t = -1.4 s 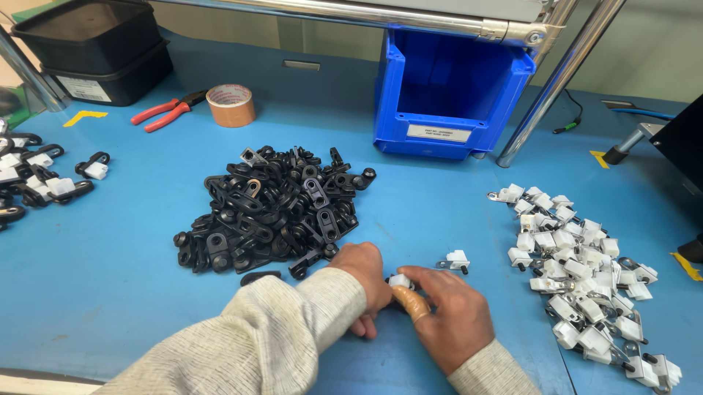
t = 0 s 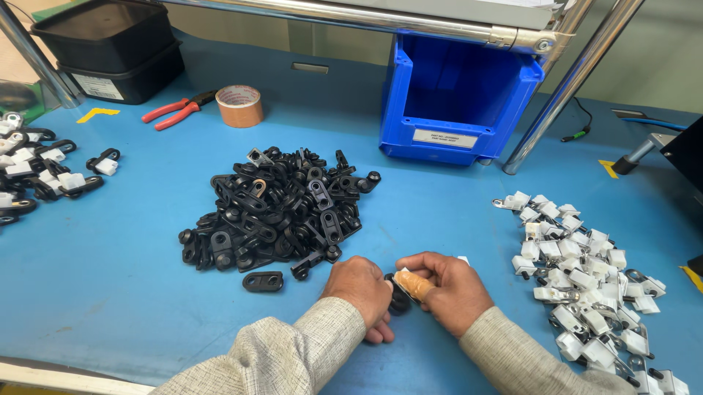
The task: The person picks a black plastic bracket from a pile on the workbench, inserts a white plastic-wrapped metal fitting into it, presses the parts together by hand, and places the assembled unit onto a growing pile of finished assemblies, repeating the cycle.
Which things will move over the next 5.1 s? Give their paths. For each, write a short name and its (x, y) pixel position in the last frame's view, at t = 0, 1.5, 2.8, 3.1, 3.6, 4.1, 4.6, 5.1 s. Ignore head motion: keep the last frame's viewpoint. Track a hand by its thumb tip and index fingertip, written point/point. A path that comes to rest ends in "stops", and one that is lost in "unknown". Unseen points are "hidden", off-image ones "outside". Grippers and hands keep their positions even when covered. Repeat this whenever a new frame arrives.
black plastic bracket: (398, 298) (391, 285) (381, 289) (405, 271) (400, 267) (395, 268) (399, 289) (397, 292)
white-wrapped metal fitting: (402, 275) (393, 287) (386, 294) (405, 274) (400, 267) (395, 269) (401, 289) (403, 293)
left hand: (384, 284)/(387, 300) (398, 305)/(395, 271) (392, 304)/(381, 278) (393, 275)/(402, 279) (395, 272)/(395, 274) (395, 267)/(392, 277) (406, 295)/(399, 297) (409, 296)/(397, 296)
right hand: (403, 281)/(399, 268) (413, 289)/(406, 287) (407, 289)/(403, 292) (421, 254)/(409, 265) (421, 278)/(411, 269) (413, 264)/(404, 269) (430, 281)/(416, 275) (410, 264)/(407, 274)

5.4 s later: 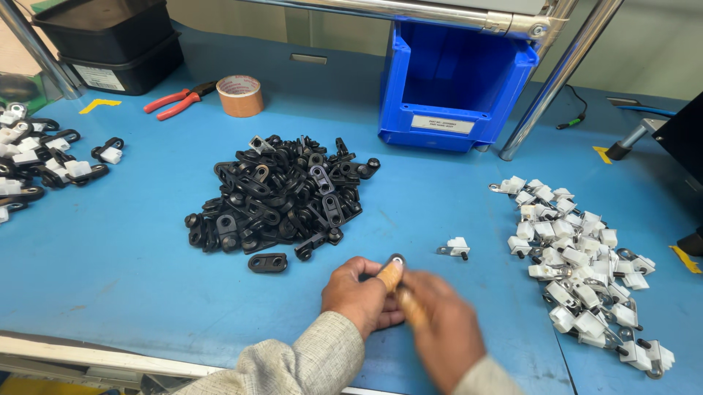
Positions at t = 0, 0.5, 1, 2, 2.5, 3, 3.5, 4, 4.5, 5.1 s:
black plastic bracket: (394, 263) (396, 267) (268, 265) (35, 227) stops
white-wrapped metal fitting: (397, 263) (394, 268) (258, 256) (38, 238) stops
black plastic bracket: (267, 262) (267, 262) (270, 263) (275, 263) (303, 258) (374, 292) (398, 283) (401, 278) stops
white-wrapped metal fitting: (456, 247) (456, 247) (450, 248) (439, 251) (458, 250) (454, 261) (433, 257) (414, 273) (407, 275) (409, 264)
left hand: (398, 259)/(389, 275) (399, 289)/(383, 256) (264, 271)/(258, 262) (275, 273)/(269, 260) (305, 272)/(298, 249) (370, 291)/(361, 286) (392, 274)/(378, 272) (389, 286)/(386, 291) (388, 275)/(391, 288) (408, 283)/(385, 291)
right hand: (404, 299)/(402, 268) (413, 270)/(407, 253) (440, 255)/(439, 240) (446, 255)/(461, 248) (458, 264)/(468, 243) (458, 276)/(461, 256) (431, 273)/(436, 256) (422, 290)/(419, 259) (425, 294)/(411, 268) (410, 278)/(403, 257)

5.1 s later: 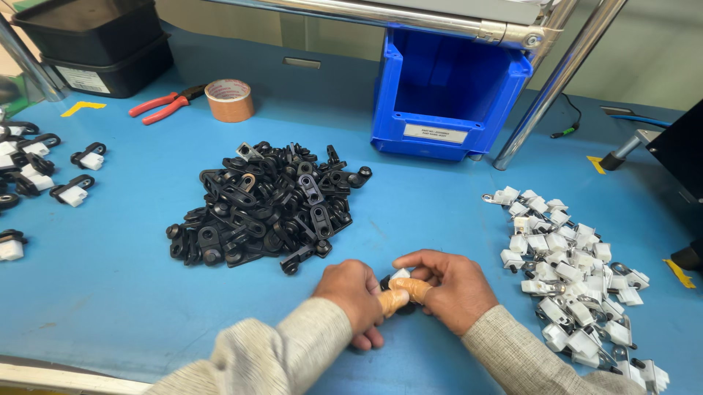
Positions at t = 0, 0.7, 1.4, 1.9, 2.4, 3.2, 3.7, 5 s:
black plastic bracket: (392, 292) (390, 302) (370, 299) (378, 304) (378, 300) (373, 288) (370, 280) (373, 274)
white-wrapped metal fitting: (400, 276) (394, 284) (379, 292) (379, 281) (376, 279) (380, 271) (380, 267) (374, 279)
left hand: (400, 295)/(375, 303) (379, 295)/(366, 279) (361, 292)/(360, 303) (368, 285)/(357, 292) (376, 297)/(357, 304) (377, 295)/(367, 272) (384, 302)/(372, 266) (381, 300)/(379, 267)
right hand: (402, 289)/(395, 267) (403, 303)/(398, 265) (396, 306)/(379, 281) (377, 294)/(375, 266) (383, 285)/(375, 266) (386, 284)/(380, 257) (383, 275)/(381, 265) (395, 292)/(390, 288)

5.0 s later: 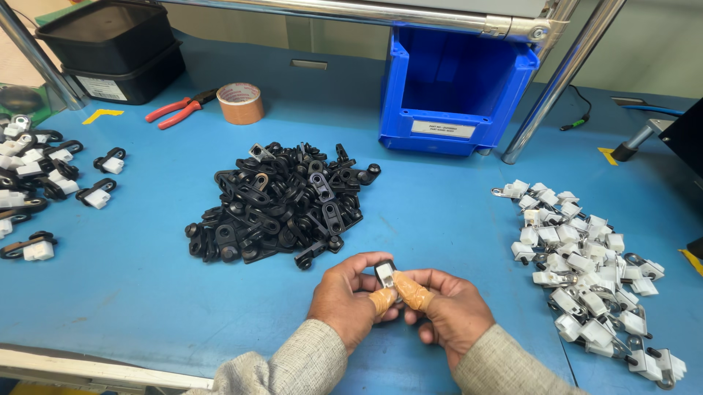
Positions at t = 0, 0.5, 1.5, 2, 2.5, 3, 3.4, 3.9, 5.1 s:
black plastic bracket: (384, 270) (385, 276) (383, 279) (405, 250) (394, 254) (398, 267) (398, 277) (399, 267) (350, 280)
white-wrapped metal fitting: (386, 274) (386, 280) (384, 283) (403, 255) (394, 255) (399, 271) (404, 280) (401, 268) (343, 274)
left hand: (392, 295)/(390, 262) (395, 294)/(389, 267) (400, 289)/(381, 278) (393, 257)/(400, 262) (388, 258)/(389, 265) (402, 282)/(395, 280) (411, 286)/(399, 282) (404, 270)/(397, 277) (346, 294)/(345, 269)
right hand: (406, 287)/(401, 284) (408, 293)/(401, 291) (408, 286)/(402, 285) (420, 257)/(411, 263) (422, 246)/(406, 261) (415, 252)/(409, 263) (408, 259)/(405, 263) (417, 290)/(407, 258) (445, 250)/(442, 233)

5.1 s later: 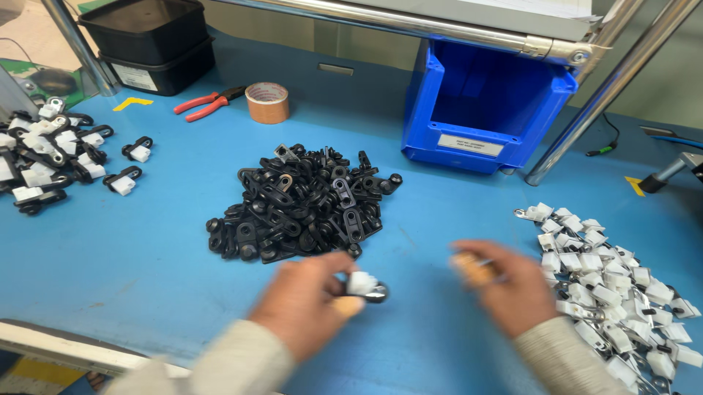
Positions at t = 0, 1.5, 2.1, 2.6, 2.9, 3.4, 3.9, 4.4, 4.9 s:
black plastic bracket: (367, 291) (127, 163) stops
white-wrapped metal fitting: (361, 284) (122, 157) stops
black plastic bracket: hidden (327, 261) (332, 269) (367, 295) (366, 297) (365, 298) (433, 303) (419, 295) hidden
white-wrapped metal fitting: hidden (482, 246) (465, 235) (462, 255) (462, 269) (474, 264) (441, 278) (429, 289) (423, 294)
left hand: (358, 303)/(359, 278) (330, 277)/(312, 241) (318, 283)/(320, 263) (362, 295)/(356, 273) (360, 294)/(351, 280) (359, 297)/(347, 285) (419, 294)/(411, 293) (411, 293)/(408, 297) (410, 282)/(406, 291)
right hand: (459, 267)/(458, 249) (528, 233)/(518, 224) (448, 245)/(464, 227) (454, 266)/(456, 245) (445, 277)/(456, 255) (473, 276)/(484, 256) (444, 292)/(449, 270) (441, 309)/(440, 280) (428, 304)/(424, 278)

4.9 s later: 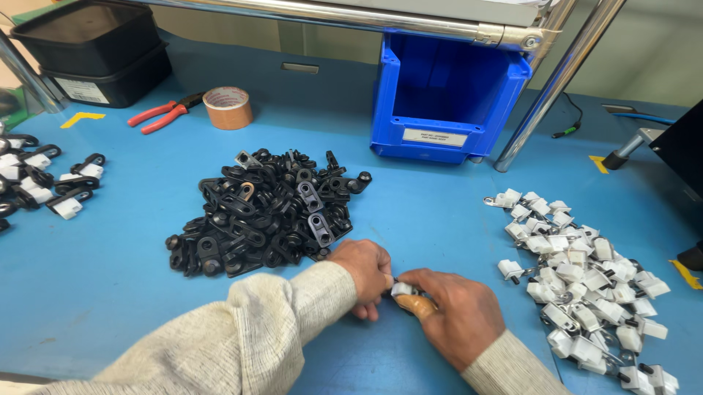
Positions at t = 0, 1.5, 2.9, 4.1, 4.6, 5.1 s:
black plastic bracket: hidden (393, 272) (389, 281) (382, 279) (376, 279) (398, 272)
white-wrapped metal fitting: (402, 290) (403, 267) (391, 283) (385, 283) (377, 284) (398, 272)
left hand: (388, 278)/(385, 289) (400, 291)/(385, 265) (402, 301)/(395, 270) (396, 291)/(381, 271) (390, 297)/(376, 279) (388, 274)/(390, 282)
right hand: (408, 300)/(401, 274) (404, 275)/(403, 254) (406, 281)/(402, 287) (417, 295)/(401, 288) (406, 296)/(399, 294) (424, 253)/(411, 267)

